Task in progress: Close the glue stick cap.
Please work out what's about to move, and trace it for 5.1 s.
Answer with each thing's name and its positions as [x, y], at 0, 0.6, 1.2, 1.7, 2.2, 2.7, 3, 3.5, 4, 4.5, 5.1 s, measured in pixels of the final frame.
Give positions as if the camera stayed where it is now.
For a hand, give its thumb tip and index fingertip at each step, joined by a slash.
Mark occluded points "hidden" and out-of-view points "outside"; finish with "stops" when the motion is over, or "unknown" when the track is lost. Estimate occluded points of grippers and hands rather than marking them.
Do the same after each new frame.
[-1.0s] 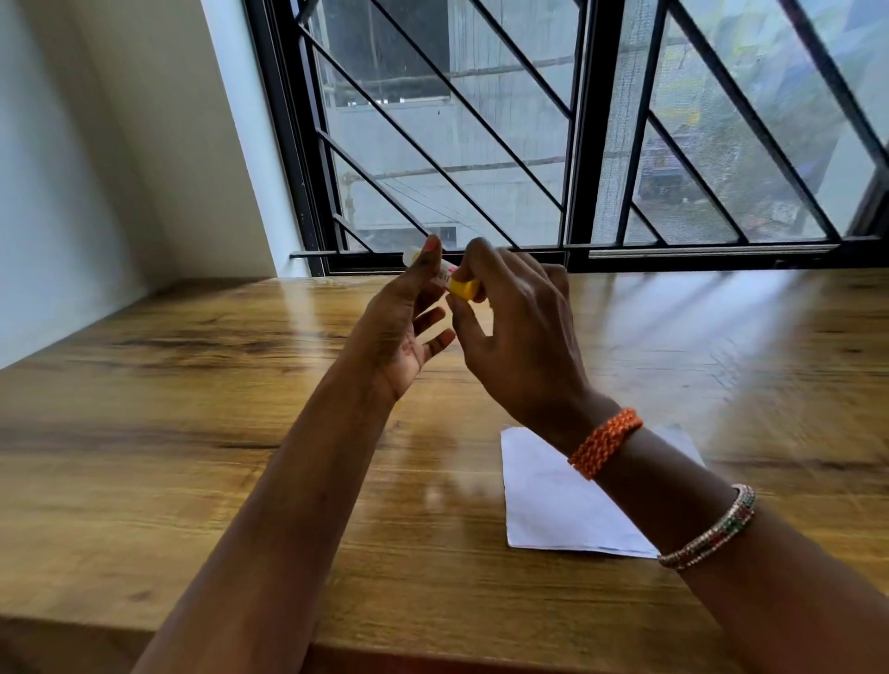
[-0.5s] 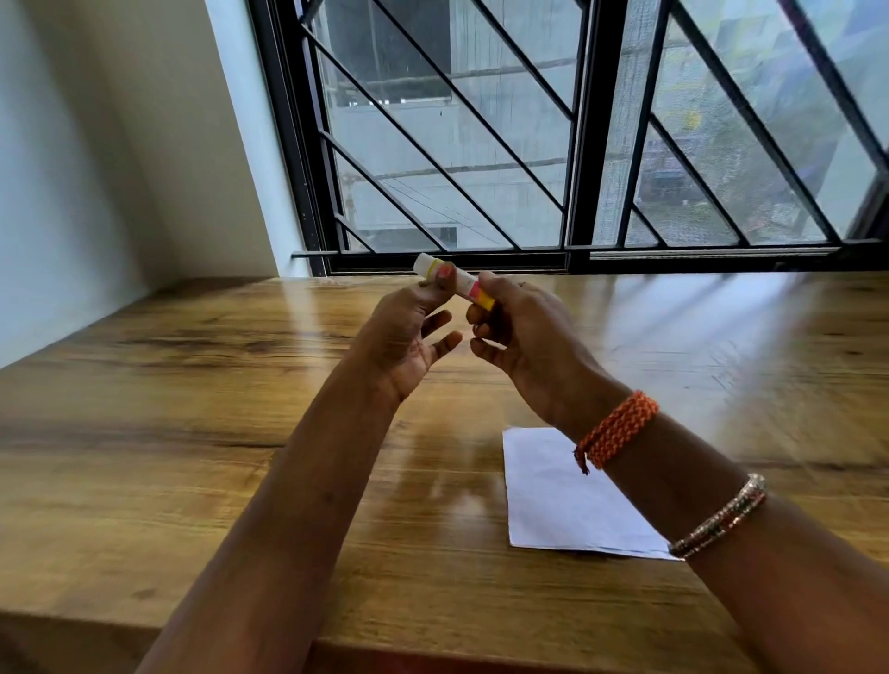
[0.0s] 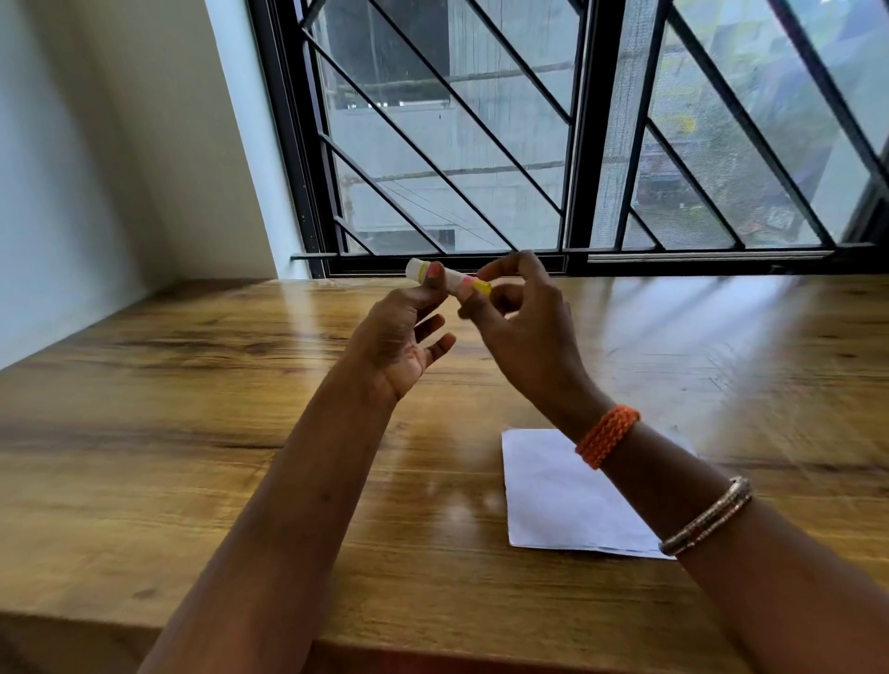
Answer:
white glue stick with yellow base: [449, 279] [443, 279] [442, 282] [441, 282] [436, 284] [425, 286] [340, 323] [360, 348] [421, 364] [447, 372] [448, 385]
yellow glue stick cap: hidden hidden hidden hidden hidden [389, 386] [389, 386] [399, 354] [461, 354] [470, 372] [453, 354]
left hand: [446, 272]/[453, 284] [439, 272]/[442, 284] [441, 281]/[442, 288] [441, 258]/[453, 286] [436, 264]/[447, 287] [429, 261]/[434, 284] [357, 307]/[329, 311] [375, 350]/[366, 326] [429, 373]/[439, 331] [426, 387]/[441, 355] [444, 382]/[460, 372]
right hand: [459, 282]/[480, 274] [456, 294]/[476, 277] [463, 304]/[477, 280] [464, 299]/[457, 273] [458, 301]/[465, 286] [479, 302]/[472, 246] [451, 355]/[429, 320] [387, 360]/[404, 346] [445, 364]/[450, 340] [459, 370]/[458, 391] [515, 426]/[503, 420]

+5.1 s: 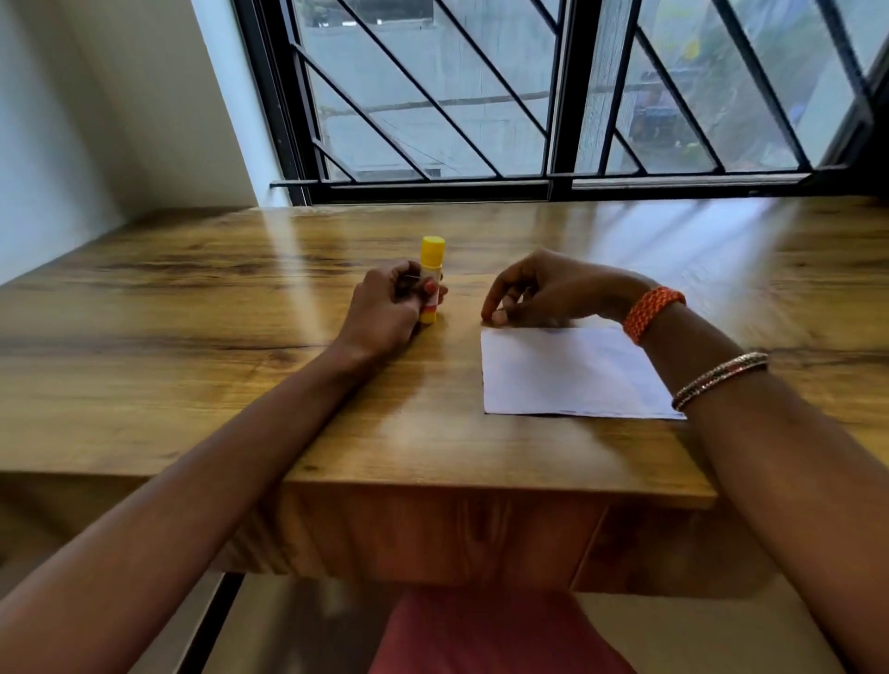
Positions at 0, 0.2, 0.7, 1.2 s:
white glue stick with yellow base: [431, 288] [431, 284] [425, 259] [432, 243]
yellow glue stick cap: [433, 250] [435, 249] [416, 227] [430, 205]
folded white paper: [581, 368] [577, 368] [533, 313] [500, 264]
left hand: [427, 284]/[442, 275] [431, 280]/[443, 271] [429, 263]/[426, 245] [426, 256]/[440, 238]
right hand: [493, 323]/[482, 320] [480, 328]/[476, 322] [499, 247]/[500, 241] [548, 220]/[548, 217]

